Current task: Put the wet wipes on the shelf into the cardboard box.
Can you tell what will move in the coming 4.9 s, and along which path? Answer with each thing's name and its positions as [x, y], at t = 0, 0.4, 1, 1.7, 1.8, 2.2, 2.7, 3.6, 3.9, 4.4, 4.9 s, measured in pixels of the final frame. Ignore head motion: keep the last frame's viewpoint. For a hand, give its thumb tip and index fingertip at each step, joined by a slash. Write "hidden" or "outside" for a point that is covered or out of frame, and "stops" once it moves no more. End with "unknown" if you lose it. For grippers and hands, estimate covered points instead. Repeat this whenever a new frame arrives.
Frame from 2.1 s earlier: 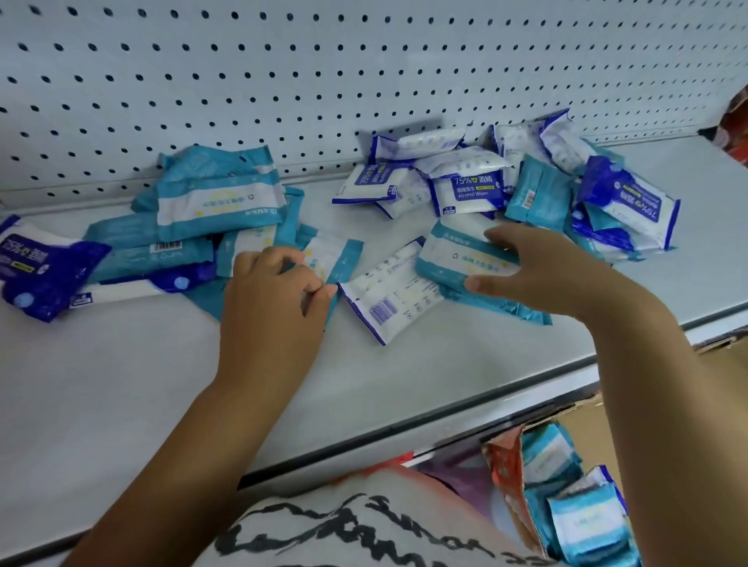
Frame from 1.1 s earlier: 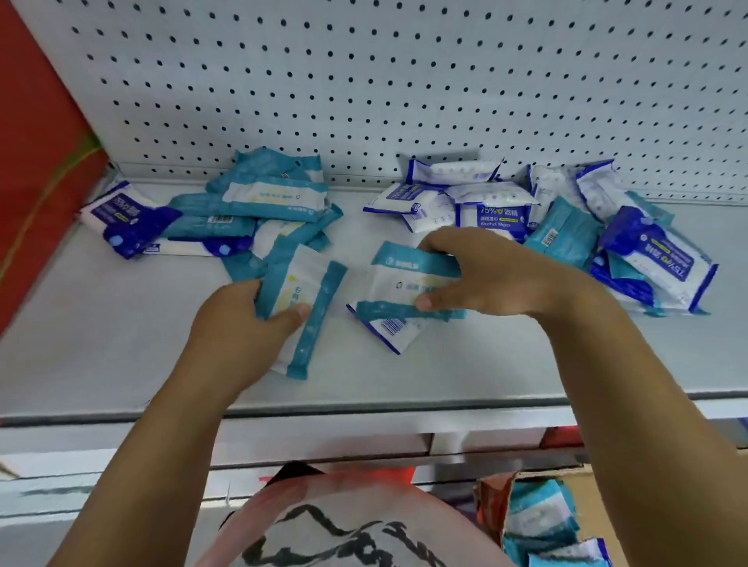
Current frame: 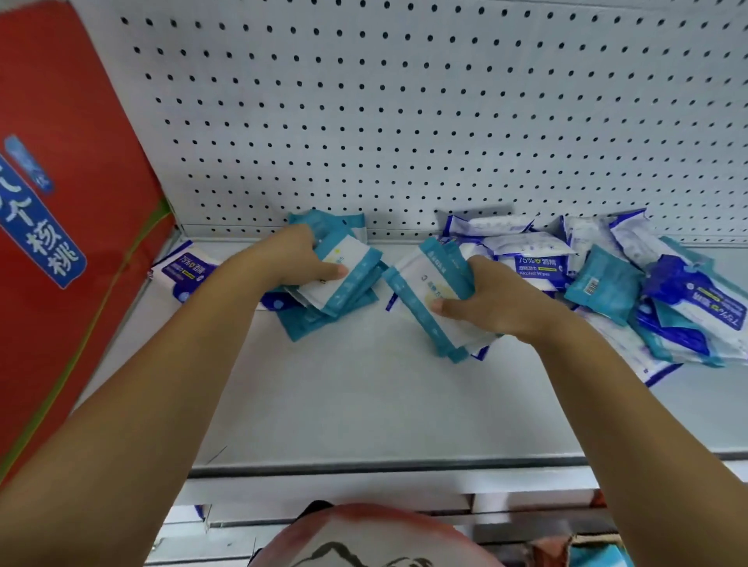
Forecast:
teal and white wipe packs: [341, 271] [344, 275] [225, 236] [252, 270] [247, 267] [263, 260] [532, 392] outside outside outside outside
teal and white wipe packs: [438, 298] [424, 307] [381, 277] [334, 258] [330, 262] [391, 267] [649, 448] outside outside outside outside
left hand: [348, 270]/[317, 252] [353, 275]/[332, 252] [244, 227]/[242, 225] [262, 261]/[245, 263] [258, 260]/[243, 258] [279, 254]/[266, 241] [560, 407]/[537, 350] outside outside/[626, 549] outside/[645, 557] [682, 537]/[686, 505]
right hand: [428, 299]/[454, 283] [415, 299]/[437, 293] [380, 268]/[391, 263] [342, 259]/[351, 245] [338, 263]/[347, 247] [400, 267]/[412, 252] [618, 435]/[631, 416] outside outside outside outside

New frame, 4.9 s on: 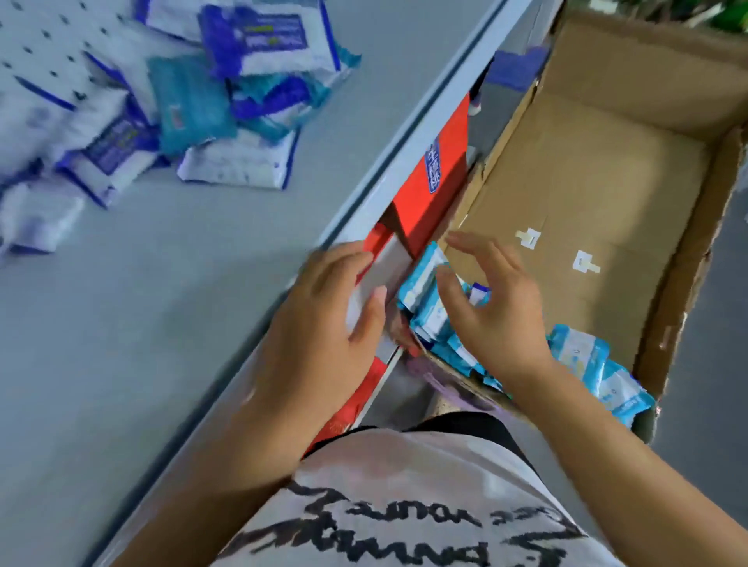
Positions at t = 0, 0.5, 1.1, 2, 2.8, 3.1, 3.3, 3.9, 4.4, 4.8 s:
left hand: [369, 286]/[363, 256] outside outside outside outside outside outside outside outside outside
right hand: [449, 270]/[448, 244] [57, 356]/[57, 313] outside outside outside outside outside outside outside outside

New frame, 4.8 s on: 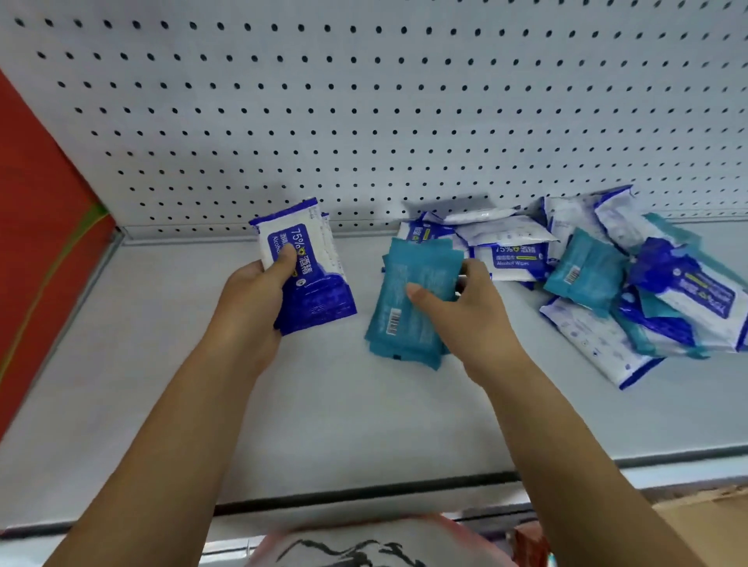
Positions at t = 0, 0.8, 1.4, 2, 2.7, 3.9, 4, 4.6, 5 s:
blue and white alcohol wipe packs: [304, 265] [427, 256] [423, 349] outside outside outside stops
plain teal wipe packs: [415, 302] [586, 350] [588, 394] outside outside outside stops
blue and white alcohol wipe packs: [423, 233] [423, 233] [423, 233] [423, 233] [423, 233] [423, 233] [423, 233] [436, 246] [441, 257]
white wipe packs with blue edges: [600, 341] [600, 341] [600, 341] [600, 341] [600, 341] [600, 341] [600, 341] [495, 351] [542, 319]
left hand: [297, 247]/[304, 254] [426, 242]/[416, 253] [429, 328]/[428, 319] outside outside outside outside [451, 254]/[435, 227] [451, 220]/[439, 241]
right hand: [414, 281]/[443, 263] [580, 318]/[613, 321] [589, 367]/[606, 347] outside outside outside outside [508, 359]/[538, 315] [546, 283]/[574, 285]

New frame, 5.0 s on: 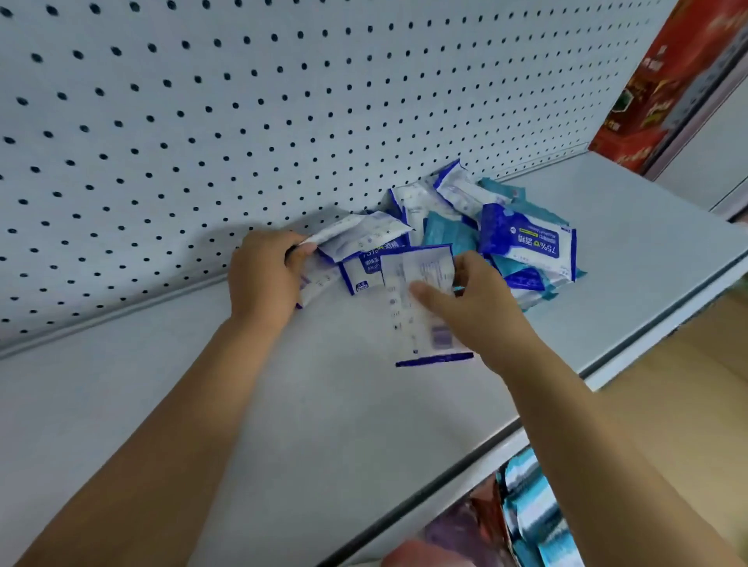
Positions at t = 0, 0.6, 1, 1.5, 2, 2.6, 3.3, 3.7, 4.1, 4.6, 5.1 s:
blue and white alcohol wipe packs: [316, 275] [313, 266] [318, 285] [298, 269] [283, 272] [276, 268] [377, 232] [378, 271] [562, 395] [678, 514] [647, 536]
white wipe packs with blue edges: [425, 304] [376, 237] [406, 232] [407, 234] [383, 268] [397, 306] [511, 325] [521, 348] [635, 458] outside outside
left hand: [305, 239]/[300, 266] [297, 260]/[286, 268] [316, 274]/[290, 269] [303, 258]/[287, 258] [296, 264]/[282, 259] [292, 270]/[287, 259] [390, 228]/[377, 226] [395, 266]/[393, 259] [594, 385]/[583, 325] [710, 524]/[690, 485] [666, 544]/[650, 513]
right hand: [409, 280]/[435, 271] [358, 218]/[392, 223] [382, 214]/[427, 209] [390, 221]/[401, 214] [364, 272]/[374, 215] [372, 311]/[398, 269] [497, 293]/[515, 299] [507, 318]/[516, 317] [632, 425]/[639, 425] outside outside

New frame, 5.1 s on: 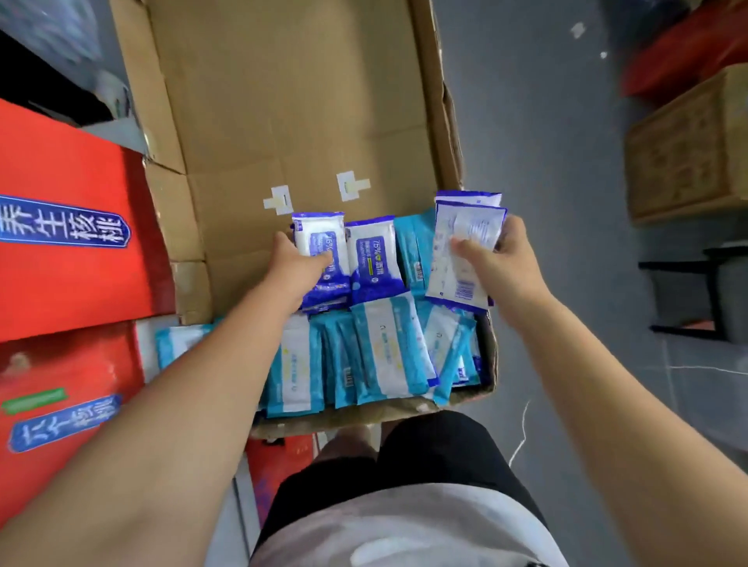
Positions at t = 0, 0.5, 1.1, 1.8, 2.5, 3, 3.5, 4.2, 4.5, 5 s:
white wipe packs with blue edges: [465, 253] [425, 240] [437, 233] stops
left hand: [328, 254]/[303, 246] [312, 258]/[284, 248] [69, 422]/[34, 382] outside outside outside outside outside outside outside
right hand: [457, 238]/[481, 224] [416, 239]/[454, 194] [220, 353]/[220, 313] outside outside outside unknown

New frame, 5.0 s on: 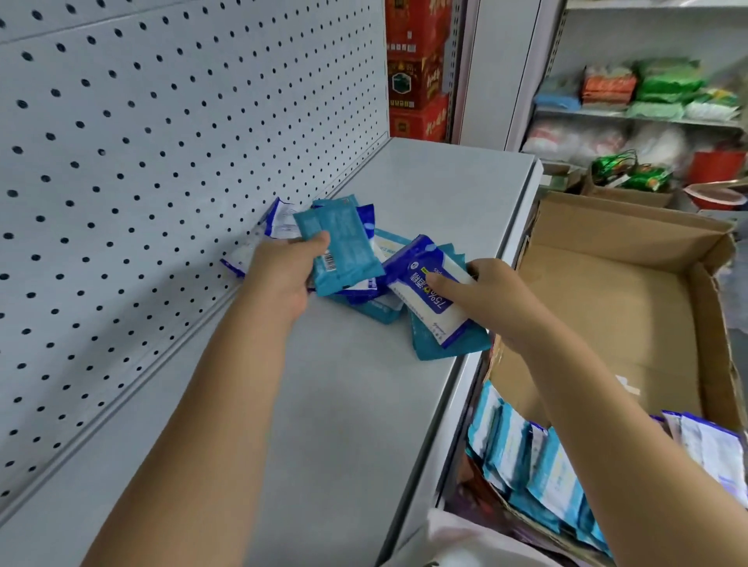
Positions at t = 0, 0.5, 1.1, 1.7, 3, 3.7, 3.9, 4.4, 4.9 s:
teal and blue wipe packs: [341, 246] [364, 258] [586, 328] [586, 387] hidden hidden hidden hidden hidden
blue and teal wipe packs: [430, 290] [494, 287] [660, 339] [697, 419] [715, 428] hidden hidden hidden hidden
white wipe pack with blue edges: [243, 257] [243, 257] [243, 257] [243, 257] [243, 257] [243, 257] [264, 256] [245, 248] [250, 251]
teal and white wipe packs: [392, 244] [392, 244] [392, 244] [392, 244] [392, 244] [392, 244] [379, 243] [357, 302] [316, 233]
left hand: [329, 237]/[327, 239] [351, 244]/[353, 250] [574, 300]/[563, 296] [579, 373]/[569, 365] [519, 339]/[510, 311] [274, 276]/[242, 271] [262, 264]/[230, 265] [230, 267]/[202, 254] [236, 266]/[216, 259]
right hand: [424, 273]/[447, 281] [495, 272]/[496, 283] [652, 340]/[623, 335] [694, 415]/[709, 421] [593, 376]/[587, 350] [373, 239]/[394, 235] [371, 246]/[394, 239] [333, 293]/[357, 270] [314, 230]/[306, 214]

